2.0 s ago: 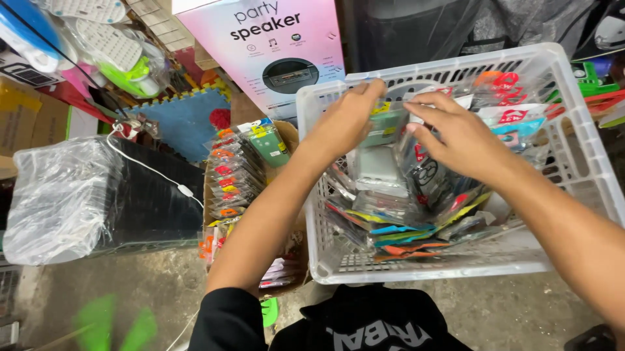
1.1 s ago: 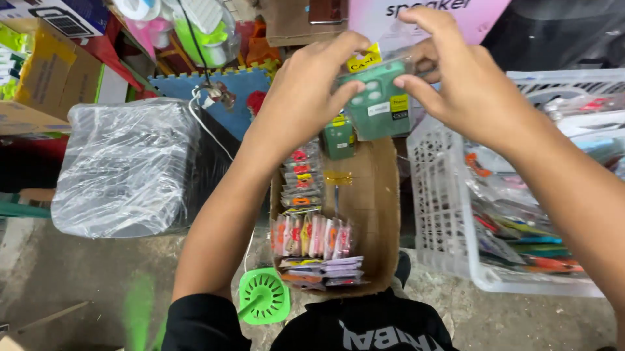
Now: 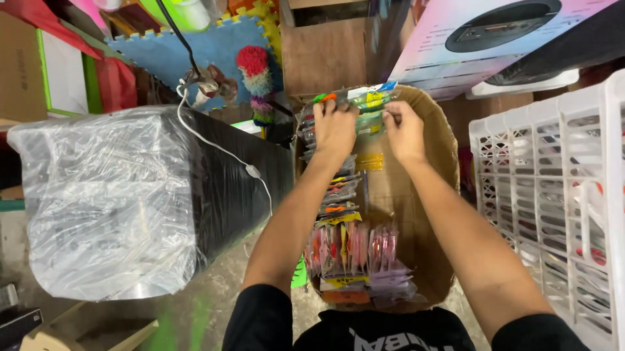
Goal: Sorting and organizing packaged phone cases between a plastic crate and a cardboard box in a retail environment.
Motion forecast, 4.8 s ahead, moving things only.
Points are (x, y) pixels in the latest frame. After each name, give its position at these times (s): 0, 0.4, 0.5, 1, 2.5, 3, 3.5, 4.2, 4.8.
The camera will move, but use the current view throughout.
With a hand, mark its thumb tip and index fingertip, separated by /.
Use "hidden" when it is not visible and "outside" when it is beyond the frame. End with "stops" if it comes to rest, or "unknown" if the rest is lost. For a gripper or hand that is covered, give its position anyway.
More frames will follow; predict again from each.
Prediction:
green phone case with yellow labels: (371, 121) (369, 122) (371, 122) (370, 120) (382, 109) stops
right hand: (383, 116)/(384, 110) (371, 141)/(391, 110) (367, 144)/(381, 119) (365, 135)/(384, 124) unknown

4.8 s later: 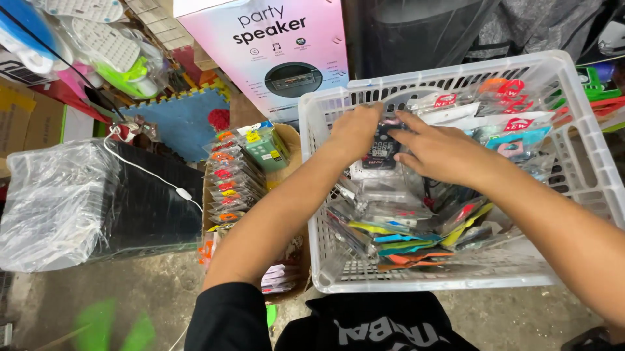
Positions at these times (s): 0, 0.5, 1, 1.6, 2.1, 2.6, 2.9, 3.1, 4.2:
black and white patterned phone case: hidden hidden (387, 193) (383, 160) (387, 154) hidden hidden hidden hidden
dark brown phone case with red tag: hidden hidden hidden hidden (392, 214) (386, 173) (387, 158) (381, 158) hidden
left hand: (365, 132)/(377, 111) (366, 120)/(372, 101) (384, 113)/(376, 101) (377, 146)/(382, 124) (382, 145)/(381, 129) (388, 122)/(382, 123) (373, 130)/(385, 118) (373, 127)/(382, 116) (382, 124)/(378, 119)
right hand: (397, 159)/(393, 136) (400, 201)/(400, 181) (400, 196)/(399, 190) (398, 133)/(407, 125) (411, 225)/(407, 210) (400, 158)/(398, 156) (405, 128)/(403, 124) (401, 129)/(402, 118) (404, 133)/(408, 129)

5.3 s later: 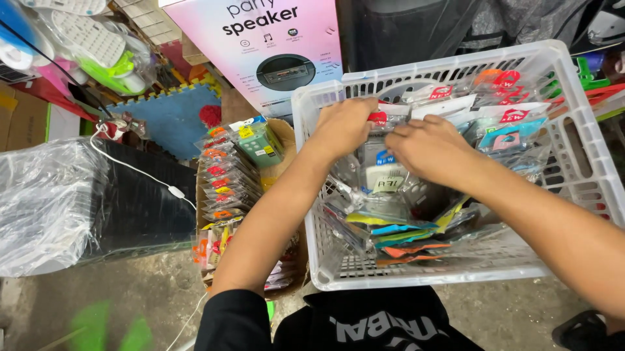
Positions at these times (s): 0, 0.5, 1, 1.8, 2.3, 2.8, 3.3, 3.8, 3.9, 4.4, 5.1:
light blue phone case with yellow header: (373, 219) (373, 219) (379, 195) (384, 167) (404, 137) (400, 121) (351, 84) (167, 122) (177, 128) (224, 148) (251, 154)
clear phone case labelled A71: (387, 178) (385, 166) (396, 153) stops
left hand: (369, 124)/(373, 111) (386, 129)/(371, 106) (388, 127)/(372, 107) (390, 119)/(374, 108) (401, 134)/(406, 100) (388, 99)/(388, 79) (316, 59)/(314, 40) (140, 107)/(141, 90) (162, 114)/(166, 99) (217, 141)/(215, 136) (236, 152)/(240, 148)
right hand: (395, 155)/(399, 150) (405, 133)/(405, 126) (396, 199)/(402, 198) (393, 144)/(401, 150) (421, 110)/(419, 115) (424, 124)/(430, 109) (409, 143)/(411, 129) (290, 141)/(282, 104) (237, 134)/(230, 89) (237, 130)/(238, 128) (261, 143)/(261, 140)

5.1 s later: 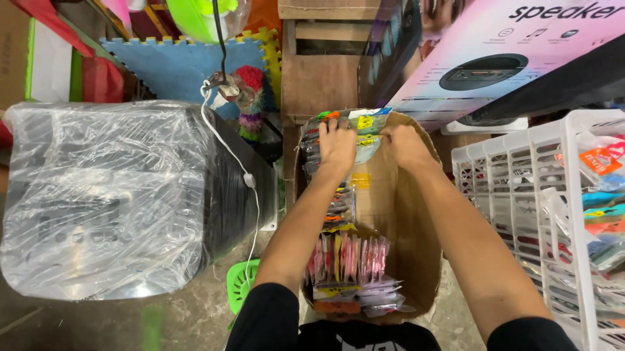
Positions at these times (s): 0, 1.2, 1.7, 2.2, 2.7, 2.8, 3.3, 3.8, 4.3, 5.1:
lime green phone case with teal header: hidden hidden (581, 237) (598, 289) (588, 265) (580, 245) (570, 221) (581, 236) (620, 223) (566, 126)
navy phone case with blue header: hidden outside (571, 213) (588, 234) (601, 243) (590, 230) hidden hidden hidden (601, 208)
blue phone case with orange header: (588, 258) (588, 258) outside outside outside outside outside outside (599, 248) (599, 248)
left hand: (348, 141)/(351, 136) outside (606, 191)/(608, 182) (617, 202)/(617, 196) outside/(607, 234) outside/(595, 227) (611, 231)/(597, 206) (604, 221)/(624, 202) outside outside
right hand: (384, 137)/(381, 132) outside outside outside outside outside outside outside outside outside

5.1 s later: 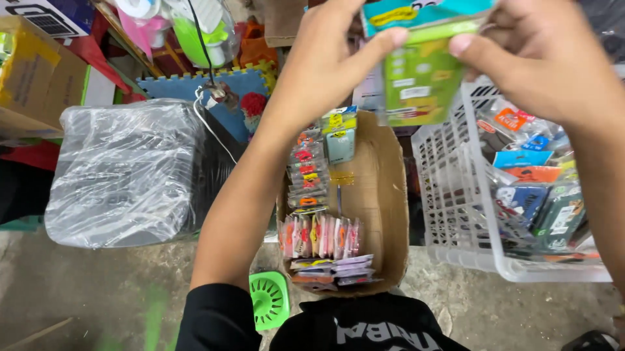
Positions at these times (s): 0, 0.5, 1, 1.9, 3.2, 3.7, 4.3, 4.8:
lime green phone case with teal header: (422, 63) (343, 121) (339, 141) hidden (342, 140) stops
dark green phone case with orange header: (575, 248) (575, 248) (575, 248) (575, 248) (575, 248) (575, 248) (568, 244) (530, 210)
blue phone case with orange header: (524, 195) (524, 195) (524, 195) (524, 195) (511, 204) (529, 234) (515, 197) (521, 168)
left hand: (401, 39)/(394, 4) (335, 111)/(332, 106) (322, 140)/(330, 134) (354, 113)/(354, 98) (496, 183)/(497, 180) (522, 232)/(513, 226) (504, 161)/(507, 155) (512, 161)/(510, 155)
right hand: (460, 40)/(457, 21) (361, 114)/(362, 104) (350, 138)/(352, 134) (346, 149)/(365, 108) (579, 190)/(556, 172) (578, 217)/(569, 209) (621, 258)/(598, 244) (560, 191)/(561, 187)

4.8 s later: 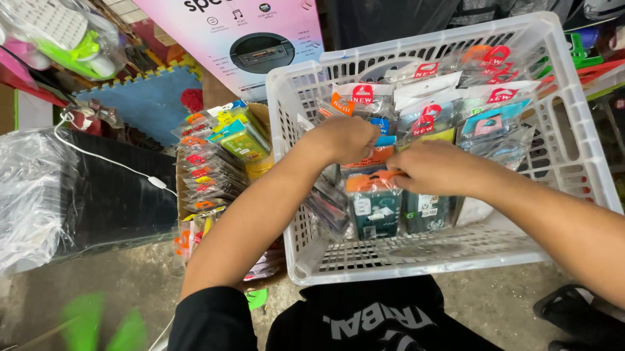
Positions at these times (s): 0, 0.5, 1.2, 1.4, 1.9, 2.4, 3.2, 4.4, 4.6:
dark green phone case with orange header: (375, 205) (376, 205) (399, 192) (414, 103) (145, 114) (222, 146) (210, 152) (226, 149) (226, 149)
blue phone case with orange header: (369, 161) (368, 162) (359, 183) stops
left hand: (364, 154)/(364, 148) (369, 149)/(372, 142) (225, 123)/(223, 103) (143, 128)/(142, 109) (103, 111)/(93, 92) (205, 145)/(208, 143) (196, 137)/(193, 133) (409, 155)/(410, 147) (407, 159)/(410, 150)
right hand: (397, 183)/(403, 178) (399, 192)/(397, 177) (429, 185)/(425, 167) (435, 139)/(429, 122) (206, 100)/(205, 83) (243, 145)/(244, 136) (222, 131)/(227, 116) (437, 161)/(433, 155) (437, 168)/(426, 157)

